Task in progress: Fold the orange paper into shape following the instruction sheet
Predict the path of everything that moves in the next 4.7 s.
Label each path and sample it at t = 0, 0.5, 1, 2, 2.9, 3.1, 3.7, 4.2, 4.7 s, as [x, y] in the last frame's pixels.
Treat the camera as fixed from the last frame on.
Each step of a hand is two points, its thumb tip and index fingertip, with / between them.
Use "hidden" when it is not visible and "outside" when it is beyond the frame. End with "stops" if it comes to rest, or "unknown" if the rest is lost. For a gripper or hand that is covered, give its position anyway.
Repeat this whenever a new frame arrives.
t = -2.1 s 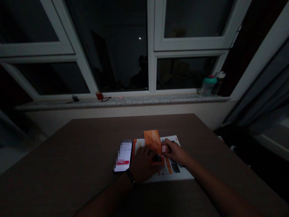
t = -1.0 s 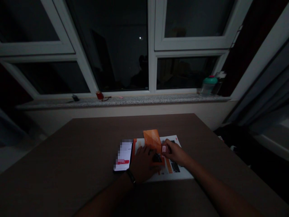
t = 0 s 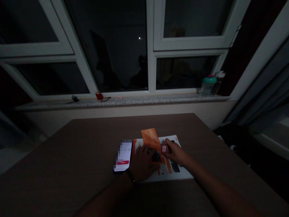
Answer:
small dark tool with red-and-white label: [165, 149] [166, 152] [167, 156] [168, 145] [167, 148] [167, 148] [167, 148] [167, 148] [165, 151]
left hand: [160, 168]/[157, 151] [160, 168]/[157, 151] [157, 164]/[156, 151] [155, 159]/[157, 151] [157, 162]/[156, 151] [157, 163]/[156, 151] [157, 164]/[158, 150] [157, 163]/[157, 151] [154, 159]/[156, 153]
right hand: [164, 154]/[164, 149] [164, 158]/[165, 153] [166, 164]/[166, 157] [167, 149]/[165, 145] [165, 153]/[162, 147] [165, 153]/[163, 147] [165, 152]/[163, 147] [165, 152]/[163, 147] [164, 157]/[161, 150]

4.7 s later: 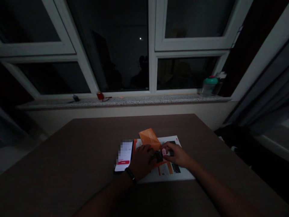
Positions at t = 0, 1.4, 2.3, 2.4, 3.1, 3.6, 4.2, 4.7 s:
left hand: [155, 159]/[156, 153] [157, 161]/[158, 158] [158, 161]/[161, 157] [158, 160]/[161, 157] [159, 160]/[160, 158] [157, 161]/[160, 161] [158, 161]/[161, 159] [157, 161]/[162, 158]
right hand: [165, 157]/[162, 151] [164, 157]/[164, 155] [164, 157]/[166, 156] [164, 157]/[166, 156] [165, 157]/[166, 156] [164, 155]/[167, 155] [163, 153]/[166, 154] [164, 152]/[167, 152]

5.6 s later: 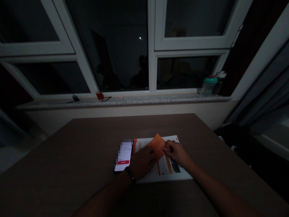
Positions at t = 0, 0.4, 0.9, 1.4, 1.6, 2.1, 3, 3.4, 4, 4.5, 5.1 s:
small dark tool with red-and-white label: [167, 149] [168, 148] [168, 148] [170, 147] [171, 145] [169, 144] [165, 148] [164, 151] [165, 147] [163, 154] [165, 148]
left hand: [157, 160]/[156, 161] [156, 160]/[156, 161] [156, 160]/[156, 161] [155, 160]/[158, 159] [155, 160]/[157, 161] [157, 161]/[161, 157] [157, 167]/[162, 155] [157, 167]/[161, 155] [158, 166]/[162, 155] [158, 164]/[161, 160] [158, 165]/[161, 159]
right hand: [165, 150]/[168, 151] [166, 150]/[168, 151] [167, 149]/[169, 150] [169, 148]/[170, 149] [171, 147]/[171, 148] [168, 145]/[170, 146] [165, 150]/[166, 150] [164, 153]/[166, 154] [165, 149]/[166, 151] [164, 157]/[164, 158] [165, 150]/[166, 151]

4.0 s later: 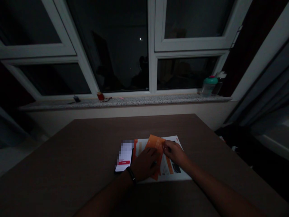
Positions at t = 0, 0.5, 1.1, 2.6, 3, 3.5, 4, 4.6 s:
orange paper: [152, 156] [152, 157] [152, 157] [152, 159] [152, 160] [152, 160] [151, 165] [151, 167]
small dark tool with red-and-white label: [165, 148] [164, 154] [166, 149] [165, 152] [166, 147] [167, 148] [165, 152] [165, 149]
right hand: [166, 150]/[167, 151] [165, 157]/[165, 158] [166, 150]/[167, 151] [166, 154]/[167, 155] [167, 149]/[167, 150] [166, 149]/[166, 151] [166, 154]/[166, 155] [165, 151]/[166, 152]

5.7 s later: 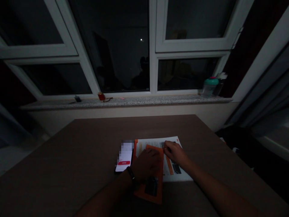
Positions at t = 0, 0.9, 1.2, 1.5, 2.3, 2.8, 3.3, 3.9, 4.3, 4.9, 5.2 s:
orange paper: [151, 172] [151, 171] [150, 164] [150, 157] [153, 155] [153, 154] [153, 153] [155, 155] [155, 162] [154, 166] [154, 166]
small dark tool with red-and-white label: [166, 149] [168, 145] [166, 147] [165, 149] [164, 157] [164, 153] [164, 156] [166, 152] [166, 152] [165, 150] [165, 156]
left hand: [159, 169]/[162, 162] [163, 180]/[163, 158] [160, 171]/[159, 153] [159, 167]/[158, 151] [160, 171]/[161, 152] [157, 165]/[161, 153] [157, 164]/[160, 153] [159, 166]/[161, 155] [160, 166]/[163, 157] [160, 167]/[161, 159] [160, 168]/[163, 156]
right hand: [166, 149]/[167, 151] [167, 146]/[168, 147] [165, 148]/[166, 149] [164, 150]/[165, 150] [163, 160]/[166, 161] [163, 155]/[165, 156] [163, 159]/[166, 159] [165, 154]/[167, 155] [164, 154]/[165, 154] [166, 152]/[166, 154] [165, 158]/[166, 159]

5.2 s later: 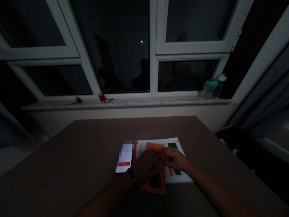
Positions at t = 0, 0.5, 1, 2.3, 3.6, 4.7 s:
orange paper: [154, 167] [151, 169] [151, 170] [156, 164] [158, 158] [159, 158]
small dark tool with red-and-white label: [165, 157] [165, 155] [165, 153] [168, 149] [165, 154] [167, 153]
left hand: [160, 169]/[163, 157] [160, 168]/[162, 159] [159, 168]/[163, 158] [160, 169]/[159, 152] [158, 166]/[159, 149] [150, 155]/[150, 144]
right hand: [165, 159]/[166, 161] [165, 157]/[166, 158] [165, 154]/[166, 156] [167, 150]/[168, 151] [161, 170]/[158, 152] [162, 159]/[160, 150]

